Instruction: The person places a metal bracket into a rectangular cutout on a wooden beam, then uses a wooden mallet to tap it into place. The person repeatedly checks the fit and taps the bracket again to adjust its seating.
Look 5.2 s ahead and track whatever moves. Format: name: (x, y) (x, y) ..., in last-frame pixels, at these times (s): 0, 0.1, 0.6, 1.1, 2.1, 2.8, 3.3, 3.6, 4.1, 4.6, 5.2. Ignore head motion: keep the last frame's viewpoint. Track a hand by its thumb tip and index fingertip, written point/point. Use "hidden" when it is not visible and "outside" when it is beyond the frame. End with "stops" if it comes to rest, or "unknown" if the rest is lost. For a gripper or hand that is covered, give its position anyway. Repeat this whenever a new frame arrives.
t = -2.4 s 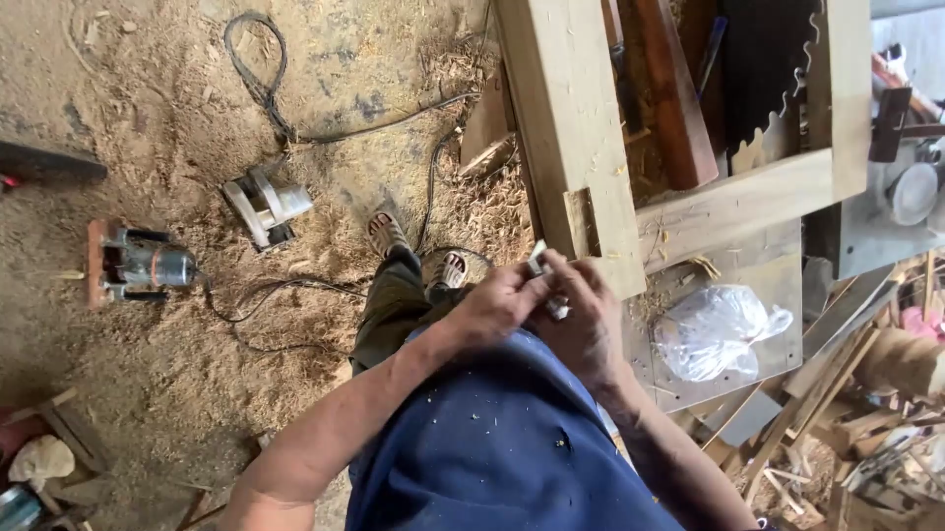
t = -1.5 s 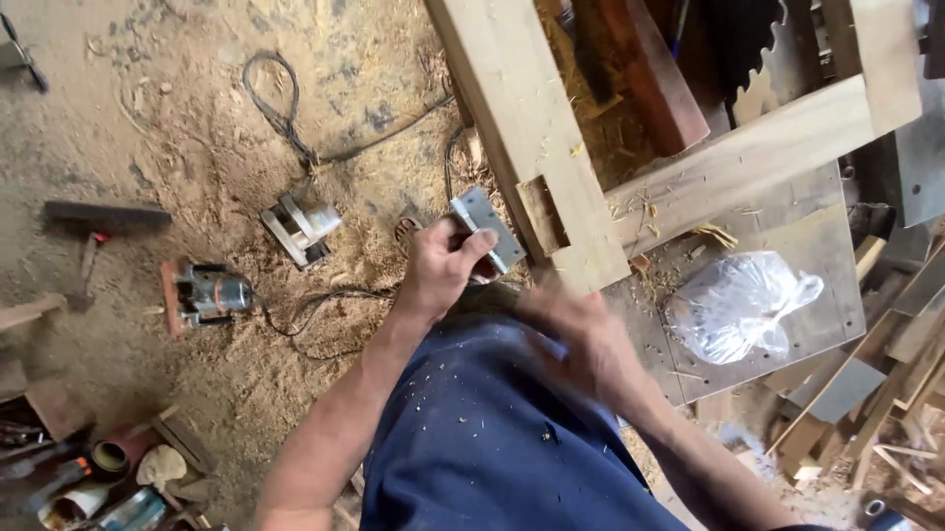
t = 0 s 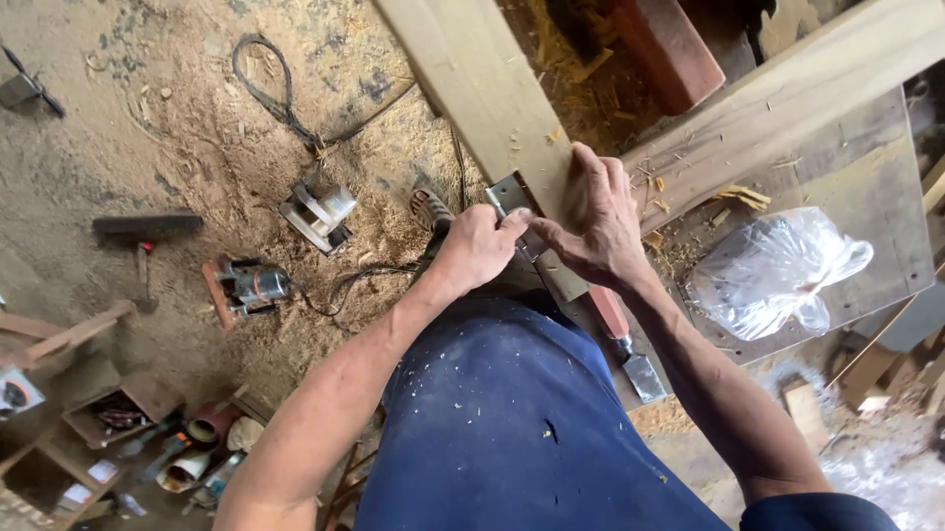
left hand: (525, 214)/(507, 250) (517, 208)/(501, 247) (596, 218)/(604, 175) (585, 195)/(590, 148) (642, 141)/(646, 73) (636, 109)/(715, 109) (535, 241)/(515, 265) (541, 223)/(531, 254) (524, 200)/(505, 230) (513, 202)/(517, 232) (522, 208)/(519, 235)
right hand: (532, 228)/(575, 146) (526, 233)/(581, 141) (509, 260)/(569, 179) (510, 253)/(567, 163) (516, 266)/(577, 179) (522, 252)/(572, 184) (539, 252)/(586, 147) (535, 247)/(576, 135) (549, 240)/(576, 138) (527, 258)/(533, 203) (524, 243)/(536, 206)

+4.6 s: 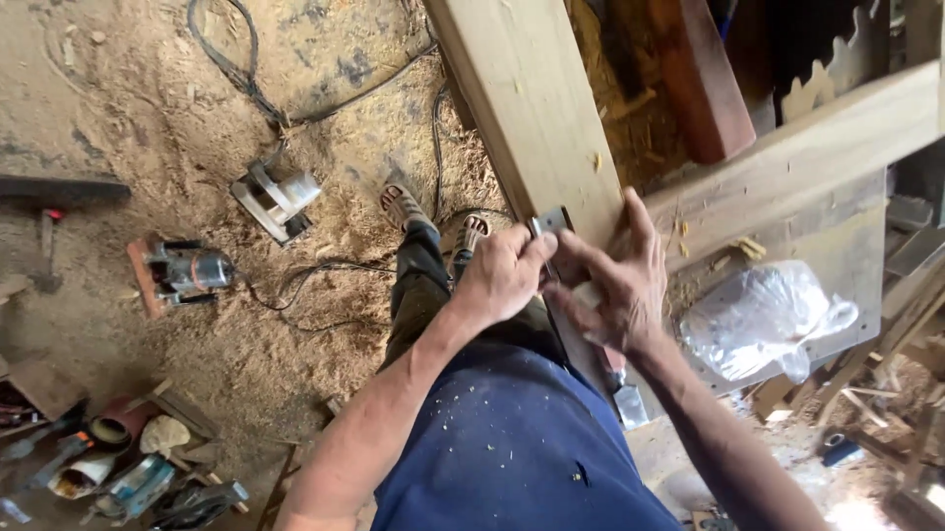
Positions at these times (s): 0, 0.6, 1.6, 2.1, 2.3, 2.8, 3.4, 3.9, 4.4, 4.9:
metal hinge bracket: (552, 239) (564, 248) (551, 236) (610, 262) (602, 247) (623, 244) (619, 242) (615, 241) (594, 252) (586, 231)
left hand: (547, 233)/(543, 262) (557, 242)/(548, 268) (530, 220)/(519, 252) (404, 303)/(398, 328) (368, 361)/(370, 360) (459, 367)/(442, 354) (456, 361)/(441, 350) (473, 339)/(470, 327) (585, 232)/(580, 247) (578, 219)/(572, 252)
right hand: (549, 290)/(566, 236) (548, 274)/(569, 239) (558, 262)/(557, 220) (611, 262)/(616, 244) (597, 268)/(607, 220) (610, 273)/(629, 220) (603, 277)/(613, 218) (611, 276)/(610, 222) (604, 262)/(621, 214) (585, 276)/(606, 235)

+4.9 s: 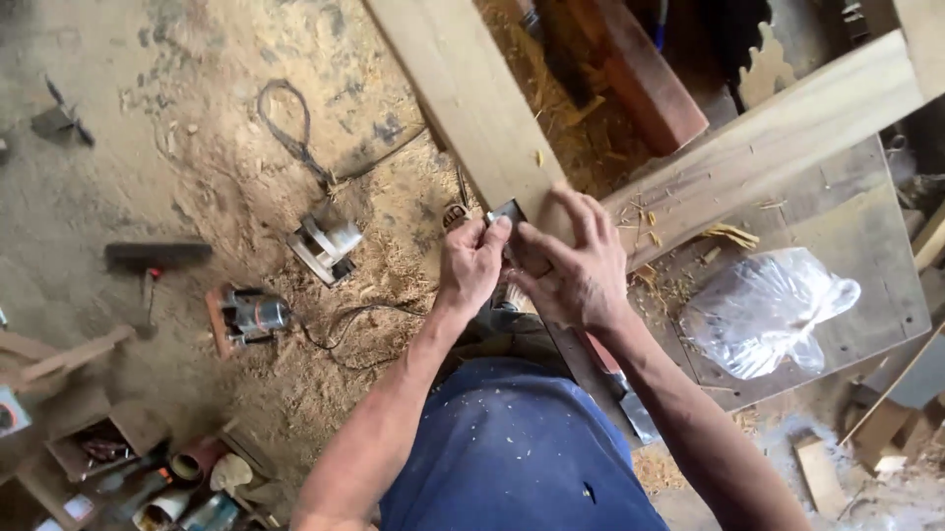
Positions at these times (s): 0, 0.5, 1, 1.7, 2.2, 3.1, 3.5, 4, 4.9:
metal hinge bracket: (511, 232) (512, 233) (518, 235) (515, 238) (505, 239) (508, 236) (383, 161) (645, 128) (598, 139)
reddish wooden mallet: (635, 68) (635, 68) (635, 68) (635, 68) (635, 68) (635, 68) (635, 68) (635, 68) (597, 38)
left hand: (504, 221)/(506, 252) (502, 223)/(504, 257) (502, 226)/(505, 255) (499, 221)/(500, 254) (485, 247)/(487, 279) (496, 241)/(496, 277) (410, 157)/(421, 181) (613, 140)/(606, 144) (600, 16)/(631, 7)
right hand: (515, 273)/(523, 231) (514, 273)/(523, 238) (527, 290)/(528, 253) (542, 268)/(534, 255) (516, 282)/(524, 240) (522, 285)/(524, 242) (516, 342)/(507, 310) (547, 363)/(531, 334) (600, 308)/(589, 284)

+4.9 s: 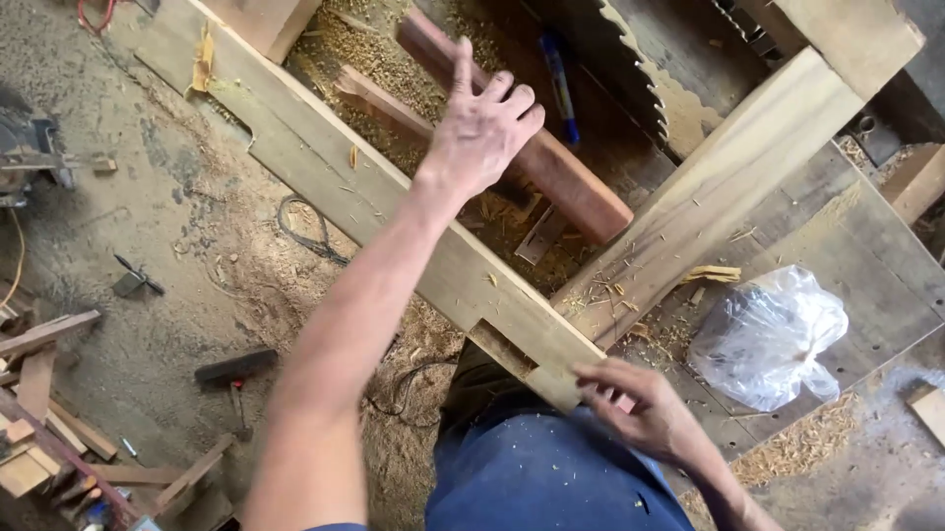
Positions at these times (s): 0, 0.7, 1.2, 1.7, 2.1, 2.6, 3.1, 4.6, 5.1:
reddish wooden mallet: (520, 136) (321, 381) (298, 432) outside outside outside outside outside outside
wide chisel with orange handle: (623, 401) (623, 401) (705, 435) (550, 479) (491, 454) (484, 471) (504, 440) (504, 452) (520, 470)
left hand: (512, 126)/(537, 109) (370, 421)/(338, 411) (371, 465)/(346, 454) outside/(324, 512) outside/(328, 522) outside outside outside outside
right hand: (585, 394)/(570, 371) (608, 384)/(609, 367) (678, 445)/(687, 412) (496, 472)/(514, 496) (455, 449)/(514, 465) (472, 477)/(469, 462) (486, 445)/(487, 446) (488, 457)/(468, 452) (485, 482)/(469, 437)

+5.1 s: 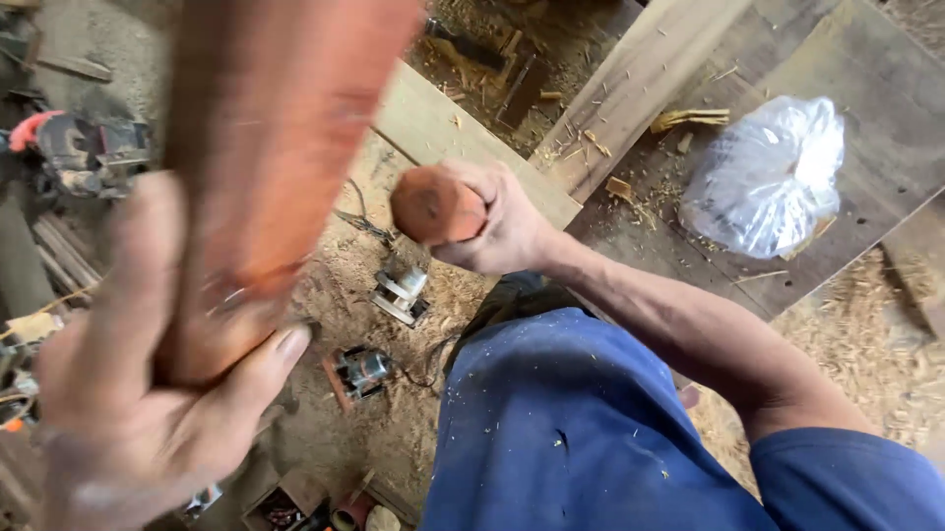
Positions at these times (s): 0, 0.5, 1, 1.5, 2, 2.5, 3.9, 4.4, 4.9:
reddish wooden mallet: (281, 148) (202, 296) (224, 273) (176, 367) (358, 213) (376, 227) (364, 193) (89, 443) (320, 193)
wide chisel with orange handle: (450, 209) (367, 67) (404, 122) (470, 129) (463, 206) (472, 214) (459, 197) (460, 138) (507, 107)
left hand: (289, 322)/(148, 210) (289, 368)/(285, 366) (284, 338)/(298, 334) (242, 408)/(270, 388) (355, 373)/(244, 250) (340, 360)/(253, 284) (359, 344)/(281, 263) (236, 397)/(205, 367) (330, 318)/(254, 268)
right hand: (427, 244)/(408, 187) (326, 102)/(341, 71) (378, 165)/(415, 154) (430, 139)/(447, 156) (447, 239)/(443, 245) (455, 242)/(472, 231) (415, 226)/(406, 216) (438, 160)/(441, 169) (443, 99)/(457, 134)

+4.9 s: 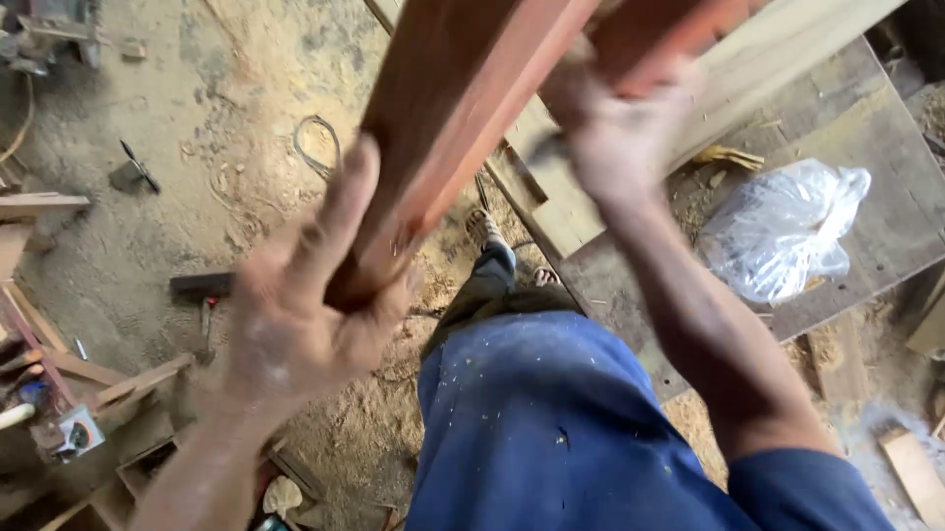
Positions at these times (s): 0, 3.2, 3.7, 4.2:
reddish wooden mallet: (443, 111) (174, 442) (293, 449) (273, 392)
wide chisel with orange handle: (635, 74) (426, 262) (422, 257) (429, 265)
left hand: (399, 264)/(352, 183) (302, 427)/(316, 423) (308, 417)/(328, 432) (385, 407)/(346, 446)
right hand: (564, 45)/(566, 89) (379, 330)/(387, 271) (385, 323)/(387, 261) (395, 335)/(390, 271)

